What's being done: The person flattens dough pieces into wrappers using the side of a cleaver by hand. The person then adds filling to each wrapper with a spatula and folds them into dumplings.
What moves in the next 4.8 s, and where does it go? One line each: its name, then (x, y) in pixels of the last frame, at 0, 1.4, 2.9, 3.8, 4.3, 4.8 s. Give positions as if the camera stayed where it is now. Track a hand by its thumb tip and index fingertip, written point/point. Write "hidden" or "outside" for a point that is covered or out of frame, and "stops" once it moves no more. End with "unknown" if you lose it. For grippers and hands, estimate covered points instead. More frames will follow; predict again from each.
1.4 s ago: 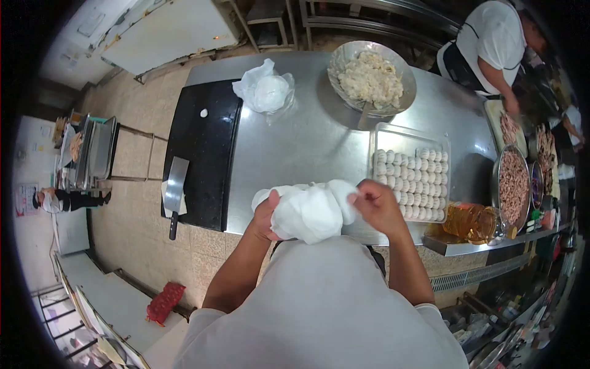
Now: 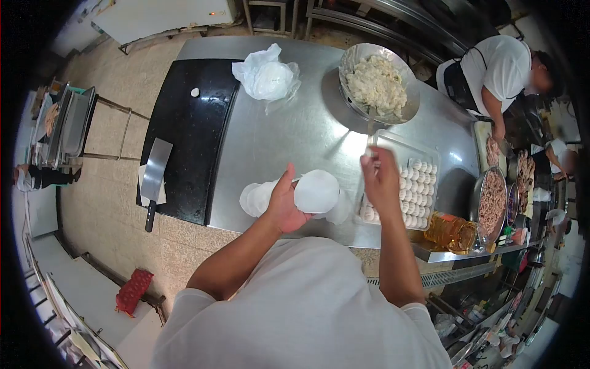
metal filling spatula: (371, 132) (395, 114) (373, 137) (381, 129) stops
white dumpling wrapper: (316, 192) (358, 165) (354, 132) (308, 177) (356, 219) (338, 269)
left hand: (288, 160)/(325, 174) (358, 165)/(367, 149) (343, 108)/(361, 117) (265, 154)/(312, 148) (332, 266)/(365, 199) (342, 288)/(368, 250)
right hand: (360, 155)/(368, 146) (417, 126)/(409, 121) (403, 151)/(398, 144) (330, 191)/(334, 186) (371, 219)/(392, 208) (367, 265)/(378, 263)

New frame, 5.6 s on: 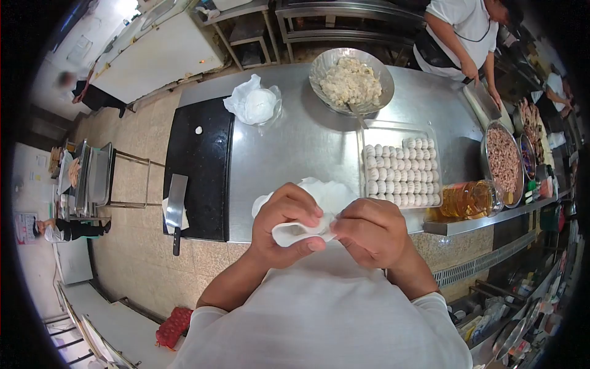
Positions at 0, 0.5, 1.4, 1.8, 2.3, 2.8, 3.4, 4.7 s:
white dumpling wrapper: (303, 231) (291, 233) (316, 222) (365, 223) (318, 206) (277, 209) (326, 213) (427, 133)
left hand: (320, 241)/(313, 215) (307, 245)/(301, 221) (321, 241)/(318, 210) (373, 242)/(363, 218) (305, 209)/(300, 171) (264, 209)/(274, 179) (314, 206)/(326, 186) (334, 202)/(329, 188)
right hand: (334, 231)/(335, 223) (314, 234)/(311, 224) (330, 225)/(327, 216) (373, 228)/(379, 223) (317, 222)/(323, 200) (276, 219)/(269, 193) (329, 222)/(323, 204) (432, 137)/(430, 128)

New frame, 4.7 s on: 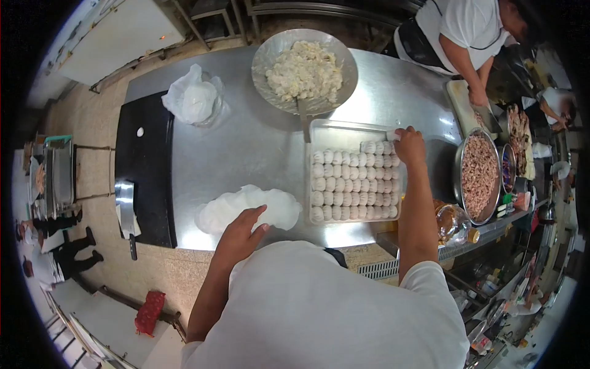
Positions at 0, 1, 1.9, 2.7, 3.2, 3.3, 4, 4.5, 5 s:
metal filling spatula: (304, 122) (304, 122) (304, 122) (303, 113) (325, 103) (315, 106) (302, 116) (279, 139) (306, 137)
white dumpling wrapper: hidden (275, 211) (277, 204) (243, 197) (233, 185) (246, 188) (262, 132) (247, 140) (239, 132)
left hand: (267, 224)/(264, 205) (210, 228)/(214, 213) (228, 225)/(232, 210) (199, 177)/(244, 172) (202, 166)/(237, 159) (224, 167)/(264, 172) (249, 115)/(263, 116) (225, 124)/(250, 119) (208, 113)/(240, 107)
right hand: (398, 141)/(398, 129) (272, 215)/(278, 213) (289, 198)/(284, 185) (301, 132)/(307, 123) (344, 106)/(342, 106) (342, 111)/(335, 108) (333, 125)/(326, 118) (323, 158)/(313, 150) (333, 149)/(325, 138)

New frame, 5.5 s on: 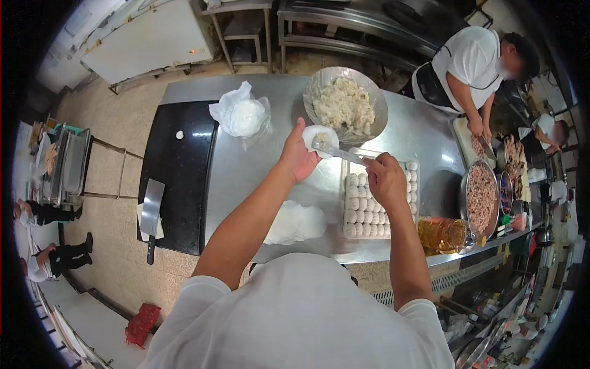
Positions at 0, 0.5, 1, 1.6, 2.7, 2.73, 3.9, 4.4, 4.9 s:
metal filling spatula: (343, 155) (368, 140) (344, 148) stops
white dumpling wrapper: (321, 141) (301, 150) (269, 194) (255, 277) (235, 284) (238, 285) (311, 272) (212, 260) (239, 269)
left hand: (299, 115)/(325, 123) (277, 130)/(302, 132) (227, 183)/(273, 168) (281, 309)/(271, 264) (249, 306)/(247, 279) (254, 305)/(251, 280) (314, 285)/(305, 265) (209, 271)/(207, 252) (230, 278)/(226, 265)
right hand: (373, 168)/(367, 158) (386, 151)/(384, 149) (296, 208)/(296, 201) (284, 304)/(298, 272) (255, 282)/(257, 280) (260, 282)/(261, 280) (328, 266)/(323, 265) (213, 258)/(213, 253) (247, 264)/(246, 264)

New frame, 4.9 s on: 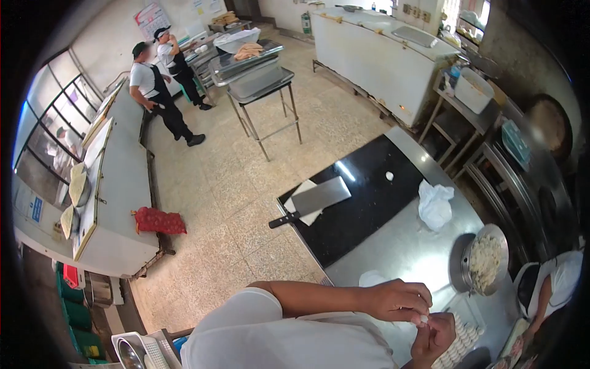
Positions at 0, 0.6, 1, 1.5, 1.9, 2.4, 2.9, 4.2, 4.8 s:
white dumpling wrapper: (423, 319) (433, 343) (434, 337) (409, 307) (416, 317) (470, 342) (477, 326) stops
left hand: (415, 321)/(421, 311) (430, 345)/(445, 327) (435, 334)/(449, 313) (403, 303)/(424, 297) (403, 306)/(422, 304) (410, 301)/(415, 302) (404, 318)/(408, 315) (383, 277)/(392, 271) (381, 275)/(389, 271)
right hand: (423, 319)/(428, 319) (436, 353)/(443, 354) (430, 351)/(452, 336) (406, 317)/(417, 307) (409, 328)/(422, 314) (468, 346)/(475, 342) (479, 331)/(479, 325) (391, 308)/(400, 306) (411, 307)/(413, 306)

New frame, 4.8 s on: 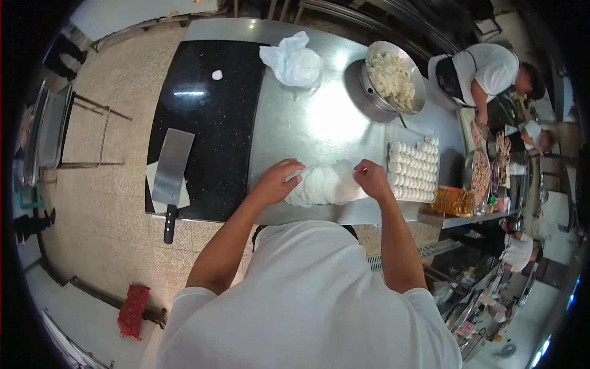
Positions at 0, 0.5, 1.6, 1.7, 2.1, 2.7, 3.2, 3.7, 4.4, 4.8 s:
white dumpling wrapper: (348, 180) (347, 183) (369, 166) (384, 163) (371, 182) (351, 189) (378, 193) (387, 190) (353, 192) (353, 183)
left hand: (299, 176)/(303, 165) (324, 185)/(329, 176) (349, 196)/(348, 188) (350, 192)/(350, 185) (352, 170)/(358, 168) (345, 188)/(348, 184) (375, 191)/(376, 186) (378, 183)/(380, 176) (343, 181)/(343, 178) (342, 166)/(356, 167)
right hand: (355, 174)/(356, 172) (357, 174)/(356, 169) (372, 159)/(372, 154) (388, 156)/(388, 151) (386, 180)/(389, 173) (355, 190)/(362, 186) (378, 193)/(377, 189) (394, 185)/(394, 180) (359, 204)/(359, 187) (369, 175)/(360, 169)

